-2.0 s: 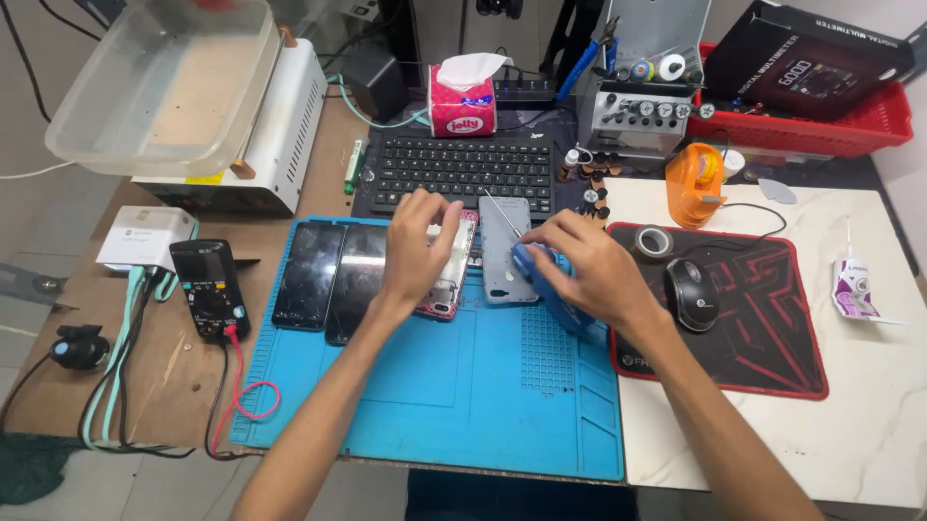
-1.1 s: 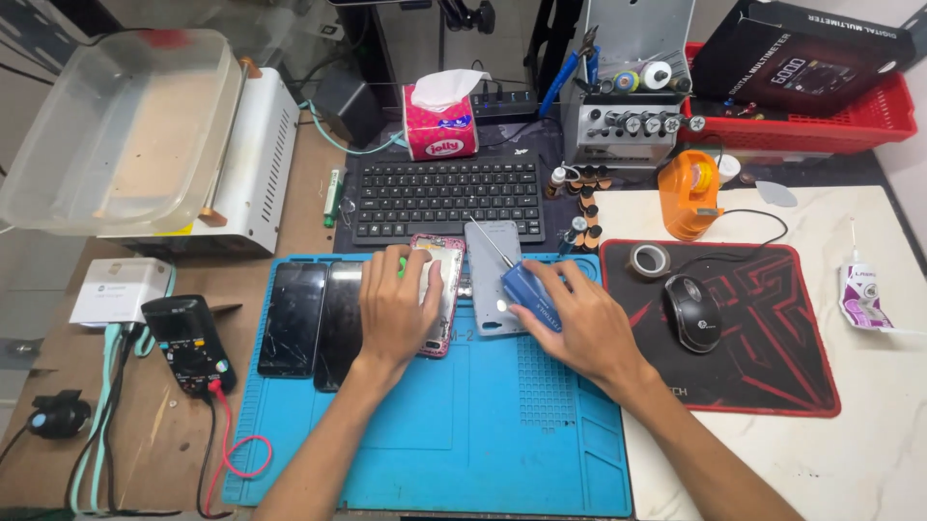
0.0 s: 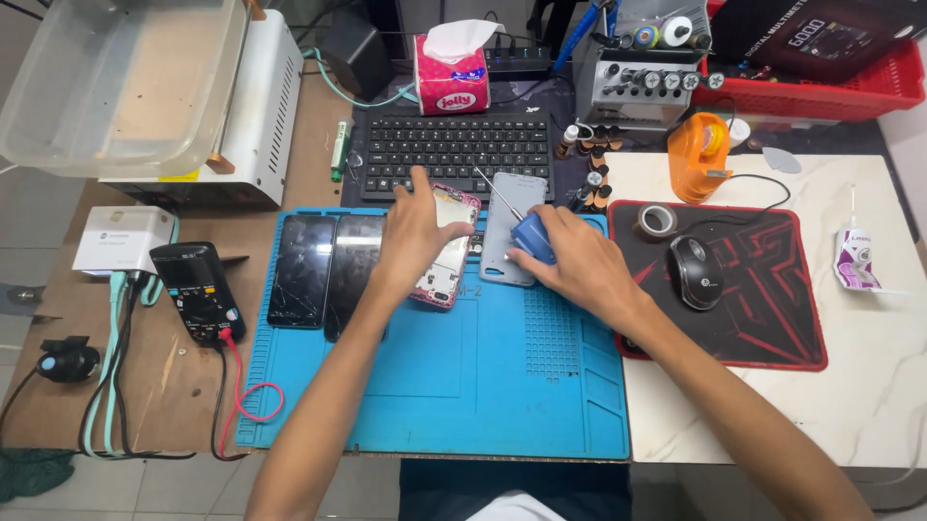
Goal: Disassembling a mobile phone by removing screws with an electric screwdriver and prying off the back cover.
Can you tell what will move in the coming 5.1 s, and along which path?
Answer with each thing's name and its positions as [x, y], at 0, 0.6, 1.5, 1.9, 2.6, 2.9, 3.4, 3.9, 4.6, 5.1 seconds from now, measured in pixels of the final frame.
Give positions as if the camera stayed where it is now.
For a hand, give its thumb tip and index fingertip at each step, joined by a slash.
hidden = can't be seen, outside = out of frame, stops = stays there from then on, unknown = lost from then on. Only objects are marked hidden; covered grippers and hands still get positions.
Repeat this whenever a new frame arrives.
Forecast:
pink phone frame: [445, 249] [450, 231] [460, 231] [457, 231] [457, 232] [457, 233] [451, 229] [467, 250] [501, 197] [504, 222]
left hand: [468, 234]/[425, 180] [457, 188]/[446, 177] [451, 178]/[495, 187] [448, 178]/[480, 166] [446, 179]/[481, 166] [443, 178]/[482, 167] [465, 206]/[472, 179] [466, 245]/[500, 206] [419, 168]/[487, 181] [520, 230]/[520, 208]
right hand: [515, 254]/[532, 215] [521, 251]/[533, 198] [524, 270]/[533, 226] [524, 269]/[534, 225] [522, 272]/[529, 229] [522, 262]/[533, 219] [525, 249]/[545, 207] [526, 243]/[543, 198] [555, 218]/[557, 186] [546, 234]/[536, 221]

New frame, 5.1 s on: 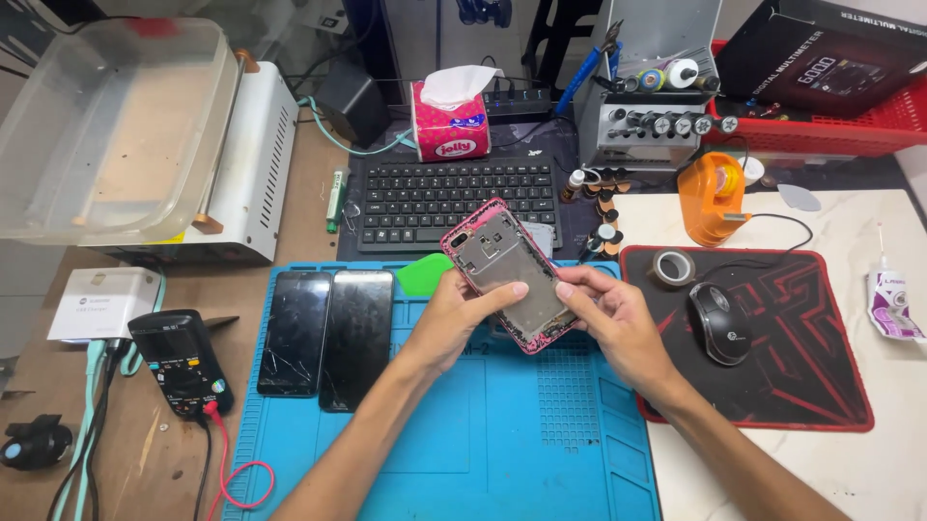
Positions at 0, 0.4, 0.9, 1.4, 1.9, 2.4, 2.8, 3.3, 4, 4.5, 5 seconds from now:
pink phone frame: [513, 276] [519, 282] [481, 257] [499, 277] [494, 273] [494, 273] [496, 276] [487, 269] [499, 277] [486, 272] [501, 279]
left hand: [532, 291]/[530, 264] [543, 297]/[542, 267] [500, 266]/[494, 231] [530, 281]/[524, 250] [509, 275]/[506, 250] [511, 272]/[508, 250] [514, 278]/[511, 257] [502, 263]/[498, 245] [518, 279]/[514, 256] [505, 267]/[503, 247] [524, 278]/[520, 262]
right hand: [559, 290]/[547, 274] [559, 276]/[560, 294] [517, 255]/[504, 239] [523, 262]/[523, 271] [518, 268]/[506, 262] [515, 268]/[503, 262] [516, 264]/[511, 273] [519, 272]/[501, 255] [514, 261]/[520, 278] [515, 280]/[500, 259] [513, 266]/[521, 279]

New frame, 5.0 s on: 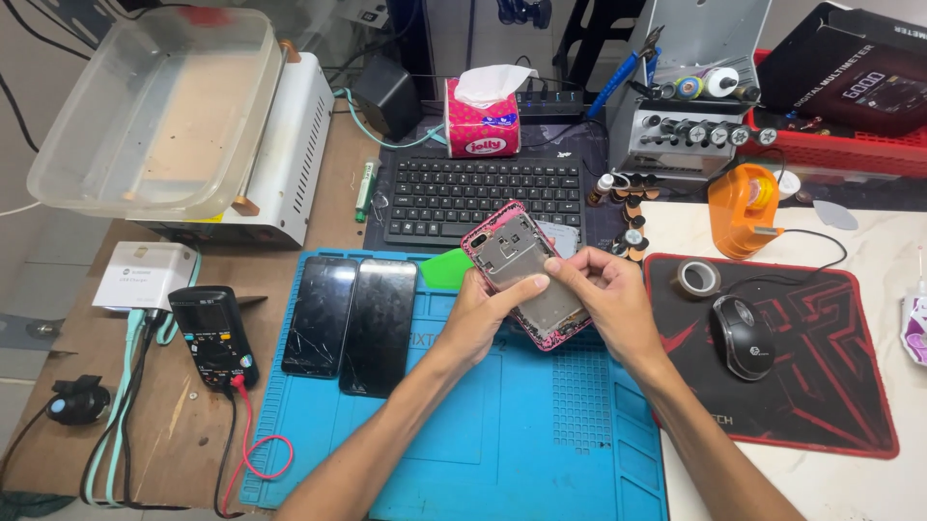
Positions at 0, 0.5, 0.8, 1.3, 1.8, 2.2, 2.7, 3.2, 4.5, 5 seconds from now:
left hand: [551, 277]/[547, 261] [538, 269]/[534, 253] [550, 281]/[547, 263] [541, 273]/[537, 256] [533, 267]/[529, 248] [545, 276]/[541, 260] [536, 270]/[533, 254] [543, 267]/[542, 247] [534, 274]/[533, 275] [537, 281]/[539, 279]
right hand: [541, 265]/[547, 278] [541, 266]/[536, 263] [548, 261]/[553, 279] [546, 268]/[543, 268] [546, 268]/[534, 254] [546, 261]/[546, 271] [547, 275]/[537, 261] [543, 268]/[536, 268] [546, 279]/[544, 277] [551, 286]/[554, 289]

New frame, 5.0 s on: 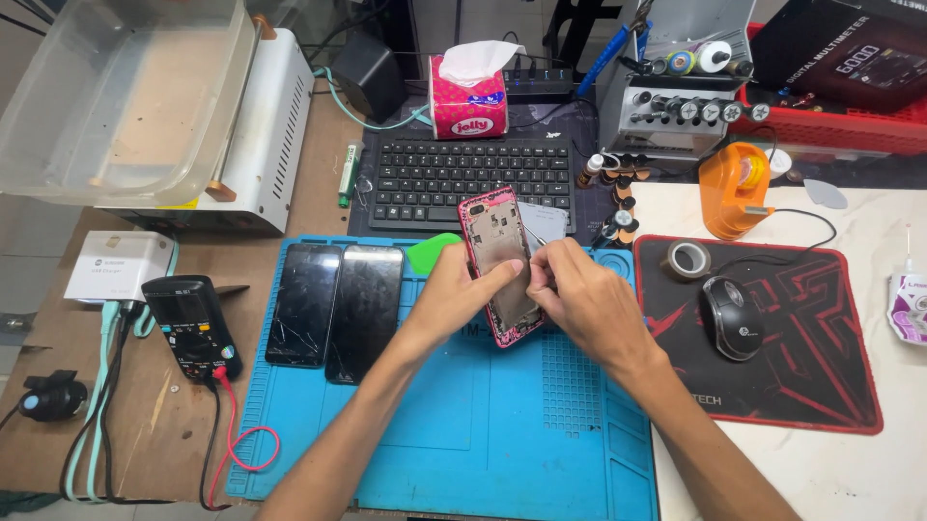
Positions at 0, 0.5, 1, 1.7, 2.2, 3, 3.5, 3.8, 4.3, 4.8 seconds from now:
pink phone frame: [503, 268] [500, 263] [487, 253] [409, 219] [456, 236] [532, 254] [760, 324] [769, 317] [585, 324] [496, 298]
blue electric screwdriver: hidden hidden hidden [601, 296] [627, 312] [612, 279] [831, 303] [801, 294] [818, 336] [818, 336]
left hand: [525, 264]/[527, 262] [527, 260]/[518, 257] [518, 245]/[512, 236] [427, 213]/[421, 201] [482, 226]/[478, 214] [562, 255]/[560, 231] [804, 327]/[793, 318] [815, 318]/[805, 306] [625, 327]/[619, 313] [519, 291]/[514, 297]
right hand: [540, 269]/[543, 272] [542, 267]/[541, 269] [555, 258]/[548, 264] [490, 262]/[491, 266] [527, 265]/[539, 236] [585, 278]/[614, 228] [806, 294]/[856, 274] [775, 295]/[829, 265] [611, 291]/[606, 281] [534, 286]/[555, 251]

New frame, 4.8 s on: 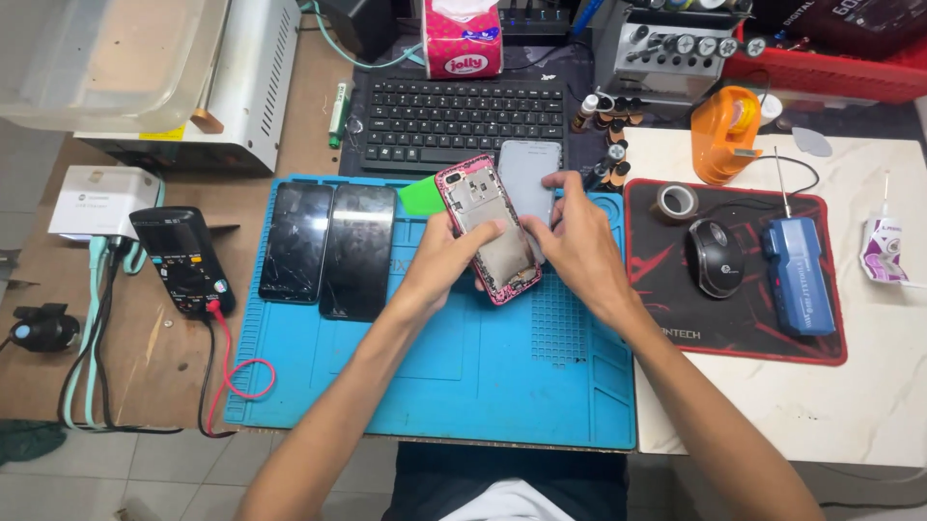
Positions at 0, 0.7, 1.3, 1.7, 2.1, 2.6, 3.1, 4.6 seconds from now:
pink phone frame: [490, 230] [285, 182] [323, 176] [459, 184] [493, 198] [490, 199] [497, 204] [493, 196]
grey phone back cover: [530, 182] [380, 213] [337, 227] stops
left hand: [512, 222]/[506, 230] [303, 157]/[278, 155] [345, 156]/[316, 132] [482, 174]/[472, 161] [521, 190]/[508, 179] [512, 191]/[506, 180] [521, 196]/[513, 186] [517, 188]/[508, 181]
right hand: [527, 222]/[548, 187] [400, 223]/[411, 178] [393, 212]/[393, 195] [493, 183]/[485, 175] [520, 198]/[513, 185] [521, 201]/[514, 191] [524, 197]/[516, 202] [519, 188]/[514, 197]

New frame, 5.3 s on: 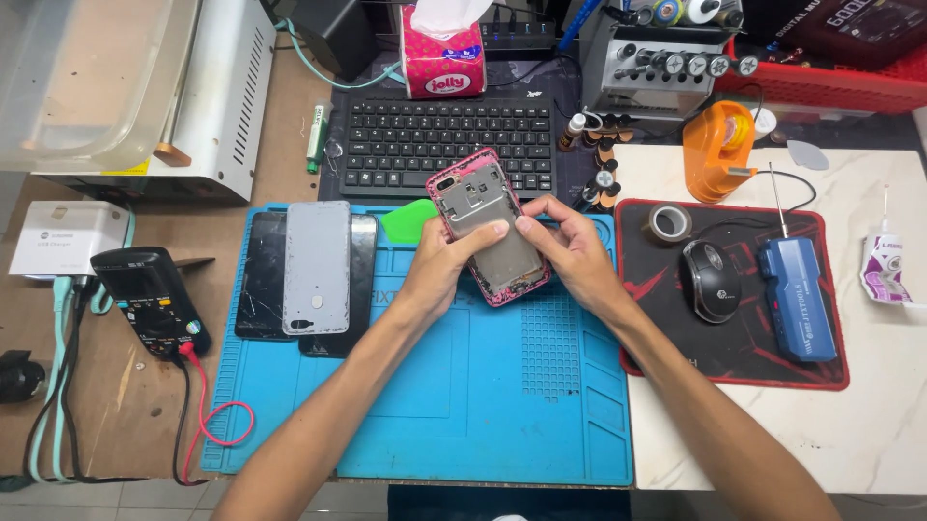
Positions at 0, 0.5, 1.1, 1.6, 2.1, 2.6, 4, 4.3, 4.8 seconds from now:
pink phone frame: [490, 229] [502, 266] [518, 253] [488, 216] [458, 227] stops
left hand: [514, 222]/[507, 212] [491, 253]/[502, 235] [509, 233]/[511, 221] [451, 171]/[462, 147] [465, 191]/[460, 151] [467, 189]/[461, 153] [468, 186]/[465, 147] [471, 188]/[468, 149] [474, 190]/[472, 151]
right hand: [520, 227]/[516, 228] [521, 245]/[519, 215] [542, 211]/[539, 192] [538, 210]/[542, 194] [483, 210]/[487, 227] [482, 214]/[482, 230] [480, 204]/[478, 230] [481, 211]/[479, 231] [487, 218]/[483, 234]

